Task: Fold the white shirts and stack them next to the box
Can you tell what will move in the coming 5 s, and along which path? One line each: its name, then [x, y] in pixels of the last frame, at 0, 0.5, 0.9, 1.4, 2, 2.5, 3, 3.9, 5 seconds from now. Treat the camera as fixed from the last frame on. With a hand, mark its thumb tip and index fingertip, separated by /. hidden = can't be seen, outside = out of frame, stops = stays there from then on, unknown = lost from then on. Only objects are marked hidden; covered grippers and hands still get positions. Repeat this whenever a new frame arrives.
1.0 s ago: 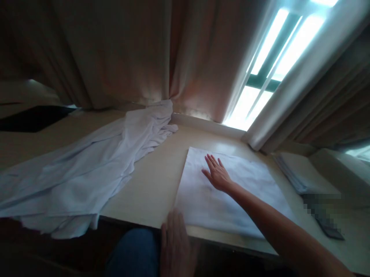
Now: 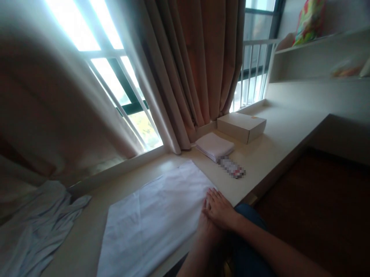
right hand: [204, 210]/[207, 194] [190, 189]/[197, 176] [184, 178]/[192, 167] [181, 169]/[189, 160] [166, 199]/[171, 186] [130, 254]/[136, 232] [159, 234]/[166, 211] [202, 201]/[203, 186] unknown

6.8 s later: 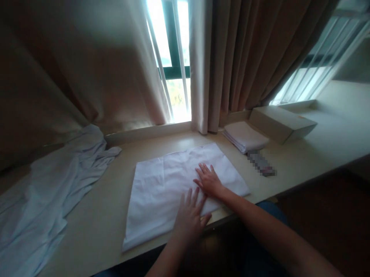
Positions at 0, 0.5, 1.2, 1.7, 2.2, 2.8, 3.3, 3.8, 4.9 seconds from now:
partly folded white shirt: [180, 189] [180, 189] [180, 189] [180, 189] [180, 189] [180, 189] [182, 196] [183, 204] [181, 199]
left hand: [209, 215]/[208, 194] [208, 213]/[208, 195] [206, 213]/[208, 195] [209, 215]/[206, 193] [210, 217]/[207, 195] [173, 232]/[163, 210] [127, 267]/[142, 237] [109, 274]/[134, 247] [97, 247]/[109, 229]
right hand: [195, 179]/[197, 168] [240, 166]/[245, 159] [195, 196]/[195, 184] [174, 186]/[176, 175] [187, 159]/[189, 152] [237, 211]/[235, 192] [248, 212]/[236, 197] [252, 209]/[241, 203] [264, 197]/[249, 189]

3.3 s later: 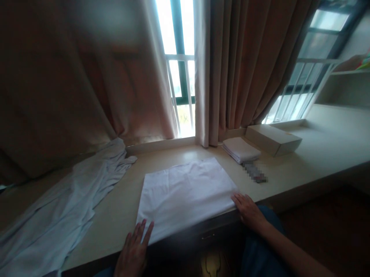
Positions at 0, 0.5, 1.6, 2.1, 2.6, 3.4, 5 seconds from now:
partly folded white shirt: [186, 195] [187, 201] [185, 194] [174, 182] [181, 189] [185, 188] [181, 189]
left hand: [141, 249]/[153, 225] [126, 254]/[146, 235] [125, 222]/[132, 212] [101, 178]/[94, 177] unknown
right hand: [241, 210]/[231, 198] [244, 207]/[235, 202] [249, 192]/[238, 187] [247, 156]/[245, 159] [216, 151]/[216, 151] [228, 179]/[231, 177] [221, 176]/[222, 178]

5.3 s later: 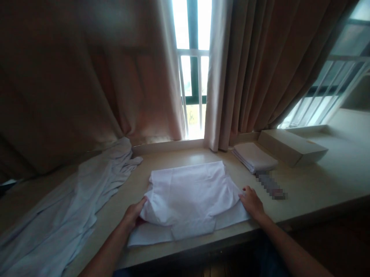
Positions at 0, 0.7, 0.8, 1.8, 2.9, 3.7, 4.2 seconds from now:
left hand: [147, 198]/[148, 203] [141, 212]/[141, 214] [143, 212]/[142, 215] [165, 214]/[164, 207] [146, 205]/[148, 201] [148, 205]/[152, 199] [152, 201]/[155, 198]

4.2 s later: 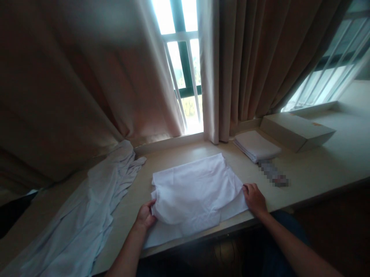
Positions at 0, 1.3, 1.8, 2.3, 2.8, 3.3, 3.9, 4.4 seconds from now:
left hand: [159, 200]/[161, 196] [174, 208]/[164, 197] [175, 207]/[164, 197] [174, 207]/[165, 197] [174, 207]/[164, 197] [170, 205]/[163, 198] [160, 183]/[156, 183] [157, 179]/[152, 178]
right hand: [245, 188]/[244, 187] [247, 182]/[248, 180] [237, 179]/[242, 182] [237, 181]/[240, 186] [228, 179]/[230, 170] [224, 189]/[227, 176] stops

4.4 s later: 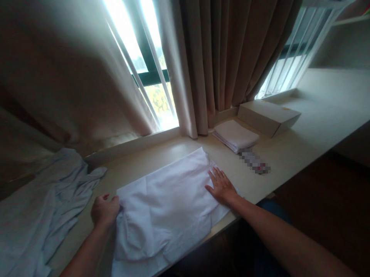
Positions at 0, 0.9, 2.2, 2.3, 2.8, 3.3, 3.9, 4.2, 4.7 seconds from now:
partly folded white shirt: [166, 209] [173, 211] [173, 211] [173, 211] [173, 211] [173, 211] [176, 213] stops
left hand: [120, 195]/[114, 195] [140, 199]/[124, 194] [141, 199]/[126, 195] [142, 200]/[126, 195] [143, 200]/[127, 195] [173, 245]/[173, 230] [177, 267]/[175, 253] [181, 269]/[178, 256] [174, 246]/[170, 248]
right hand: [206, 186]/[210, 171] [194, 167]/[199, 155] [195, 160]/[202, 151] [195, 160]/[202, 151] [189, 198]/[189, 183] [190, 198]/[190, 182] [208, 240]/[208, 239] [208, 242]/[209, 243] [206, 227]/[205, 226]

